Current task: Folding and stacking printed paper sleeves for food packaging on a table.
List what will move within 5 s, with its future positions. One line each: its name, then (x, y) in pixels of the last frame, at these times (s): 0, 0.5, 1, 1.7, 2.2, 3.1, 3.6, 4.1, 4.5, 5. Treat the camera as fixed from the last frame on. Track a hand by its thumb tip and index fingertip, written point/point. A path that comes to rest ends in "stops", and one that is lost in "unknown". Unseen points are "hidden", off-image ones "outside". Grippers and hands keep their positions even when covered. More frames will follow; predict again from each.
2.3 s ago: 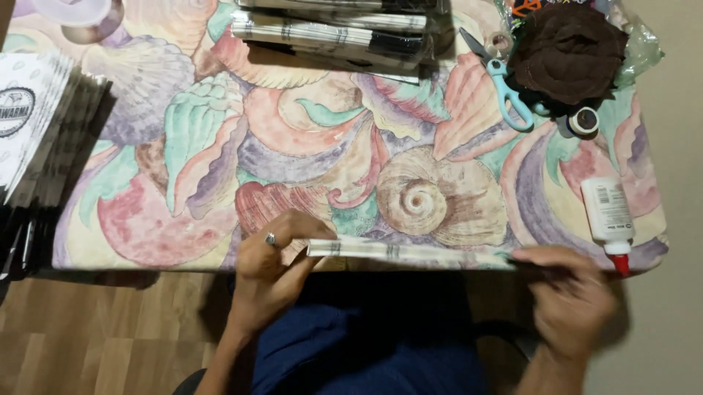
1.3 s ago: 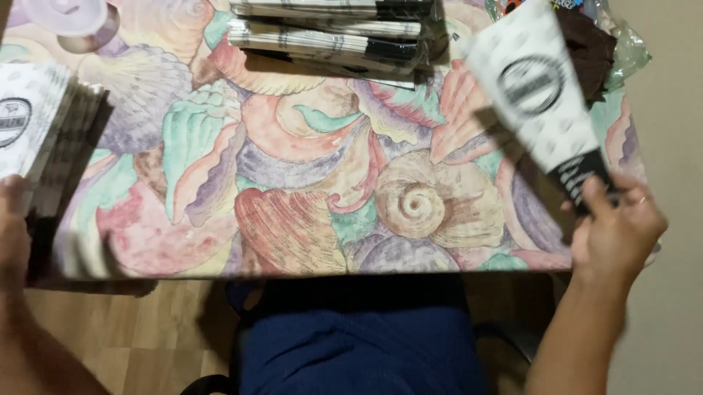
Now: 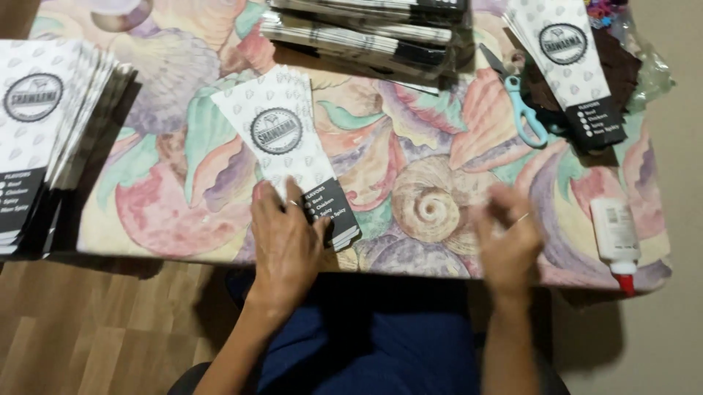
printed shawarma paper sleeve: (290, 154) (290, 154) (331, 170) (367, 177) (427, 175) (444, 174) stops
printed shawarma paper sleeve: hidden hidden hidden (332, 175) (349, 168) stops
left hand: (328, 219)/(290, 176) (326, 217)/(271, 181) (342, 232)/(311, 188) (343, 228)/(326, 195) (358, 236)/(330, 214) (431, 270)/(432, 265) (433, 258)/(432, 258) (415, 258)/(429, 260) (420, 260)/(430, 259) (374, 258)/(388, 215)
right hand: (475, 210)/(491, 194) (334, 227)/(355, 211) (367, 246)/(375, 252) (386, 244)/(399, 234) (457, 241)/(471, 261) (447, 275)/(449, 267) (449, 260)/(452, 261) (458, 263)/(452, 262) (448, 256)/(451, 255) (425, 262)/(425, 236)

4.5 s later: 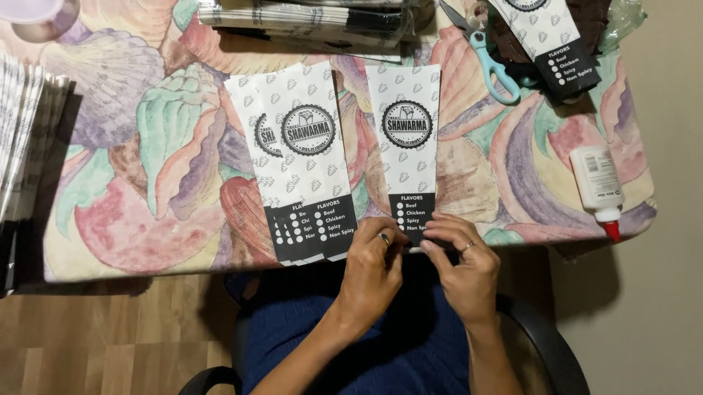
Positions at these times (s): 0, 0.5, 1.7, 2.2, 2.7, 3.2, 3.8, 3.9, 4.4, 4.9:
printed shawarma paper sleeve: (409, 151) (407, 150) (449, 149) (449, 149) (449, 149) (449, 149) (464, 151) stops
printed shawarma paper sleeve: (314, 157) (314, 157) (393, 151) (394, 153) (394, 153) (395, 152) (407, 153) stops
printed shawarma paper sleeve: (272, 161) (272, 161) (272, 161) (272, 161) (272, 161) (272, 161) (272, 161) (272, 161) (272, 161) (334, 158)
left hand: (395, 244)/(405, 242) (349, 248)/(356, 203) (397, 257)/(396, 247) (398, 255)/(398, 246) (396, 243)/(396, 243) (390, 245)/(399, 225) (395, 249)/(413, 224) (399, 248)/(415, 224) (412, 252)/(409, 222) (353, 254)/(372, 203)
right hand: (423, 237)/(425, 235) (401, 246)/(396, 219) (408, 253)/(410, 244) (408, 255)/(407, 247) (411, 243)/(412, 243) (452, 235)/(437, 235) (457, 242)/(462, 219) (458, 243)/(462, 220) (464, 242)/(464, 222) (466, 240)/(464, 222)

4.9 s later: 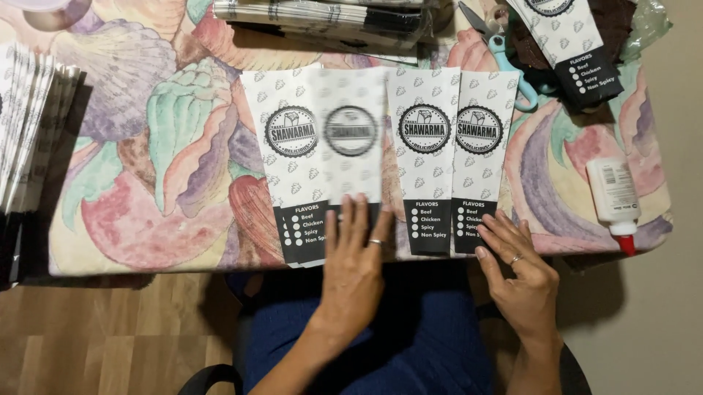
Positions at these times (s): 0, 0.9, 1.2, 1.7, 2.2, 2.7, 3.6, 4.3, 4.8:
printed shawarma paper sleeve: (351, 159) (374, 154) (372, 155) (373, 156) (374, 157) (375, 166) stops
printed shawarma paper sleeve: (295, 160) (295, 160) (295, 160) (295, 160) (295, 160) (288, 160) (267, 156) (257, 154) (254, 154)
left hand: (364, 257)/(386, 206) (377, 260)/(379, 249) (375, 259)/(377, 253) (375, 247)/(374, 239) (342, 248)/(356, 231) (315, 230)/(292, 199) (274, 222)/(235, 208) (263, 216)/(221, 209) (262, 216)/(223, 192)
right hand: (480, 248)/(479, 229) (388, 261)/(389, 249) (392, 258)/(392, 250) (391, 249)/(392, 244) (404, 247)/(391, 245) (377, 258)/(375, 235) (379, 267)/(375, 242) stops

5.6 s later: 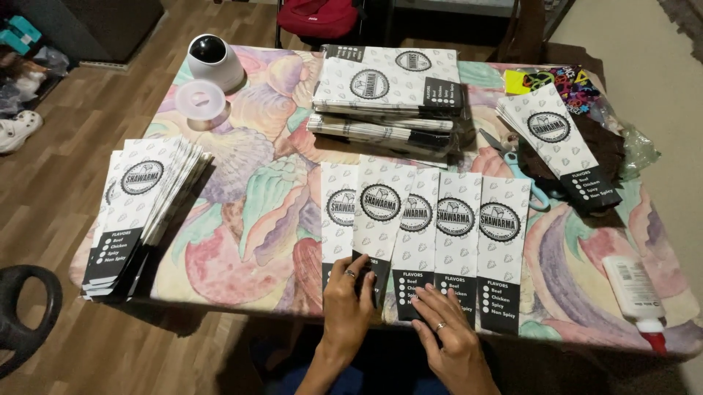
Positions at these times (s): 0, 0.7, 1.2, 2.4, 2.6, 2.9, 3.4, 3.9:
left hand: (368, 272)/(366, 254) (376, 288)/(366, 262) (384, 292)/(371, 265) (362, 316)/(364, 303) (364, 314)/(367, 310) (370, 307)/(368, 302) (335, 312)/(330, 297) (340, 309)/(336, 289)
right hand: (415, 322)/(412, 298) (414, 322)/(412, 299) (415, 323)/(412, 301) (378, 321)/(377, 308) (380, 318)/(379, 310) (385, 310)/(383, 311) (388, 310)/(374, 299) (389, 315)/(373, 302)

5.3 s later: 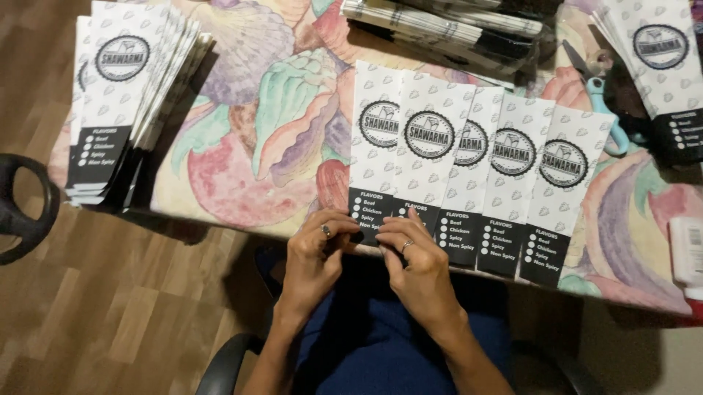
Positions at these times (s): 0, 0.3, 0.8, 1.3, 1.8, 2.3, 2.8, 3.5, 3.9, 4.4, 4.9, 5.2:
printed shawarma paper sleeve: (113, 87) (113, 87) (121, 91) (297, 98) (346, 141) (336, 138) (335, 140) (334, 142) (333, 143) stops
printed shawarma paper sleeve: hidden hidden hidden (115, 91) (115, 91) (115, 91) (115, 91) (115, 91) (115, 91) (115, 91) (124, 106) (181, 104)
left hand: (340, 234)/(357, 229) (216, 175)/(211, 161) (107, 142)/(113, 143) (315, 200)/(316, 181) (334, 218)/(340, 196) (344, 206)/(339, 186) (320, 241)/(323, 225) (317, 225)/(316, 223) (323, 227)/(314, 217) (128, 169)/(105, 152) (109, 164)/(112, 168) (184, 169)/(186, 160)
right hand: (382, 241)/(377, 238) (381, 244)/(374, 237) (371, 250)/(369, 238) (381, 249)/(369, 237) (382, 248)/(371, 233) (382, 247)/(371, 232) (330, 247)/(333, 234) (323, 232)/(331, 232) (330, 231)/(332, 228) (330, 234)/(324, 232) (328, 235)/(323, 232) (324, 236)/(321, 230)

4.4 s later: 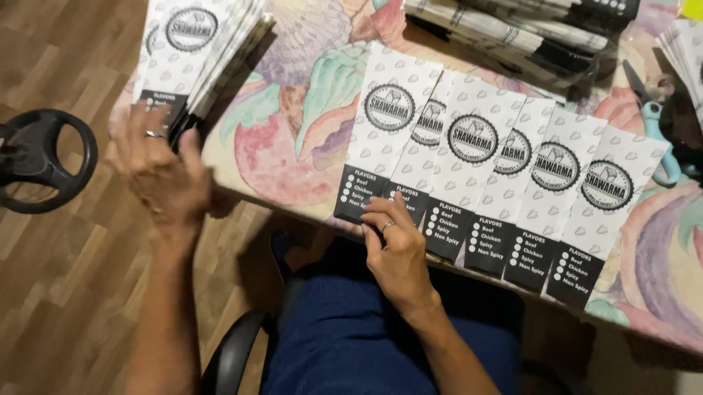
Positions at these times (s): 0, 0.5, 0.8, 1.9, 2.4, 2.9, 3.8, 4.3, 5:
printed shawarma paper sleeve: (179, 57) (192, 71) (246, 75) (338, 119) (338, 120) (339, 120) (335, 125) stops
printed shawarma paper sleeve: hidden hidden (184, 59) (184, 59) (184, 59) (184, 59) (183, 70) (296, 108) (296, 110)
left hand: (184, 132)/(167, 113) (168, 126)/(172, 129) (238, 139)/(241, 130) (294, 214)/(300, 194) (302, 205)/(306, 199) (317, 200)/(308, 191) (166, 119)/(168, 117) (300, 173)/(294, 162) (291, 168)/(294, 152)
right hand: (367, 222)/(361, 219) (365, 222)/(360, 218) (361, 223)/(358, 217) (328, 220)/(331, 211) (311, 210)/(319, 207) (319, 206)/(324, 206) (315, 210)/(318, 210) (314, 207)/(311, 201) (318, 209)/(314, 199)

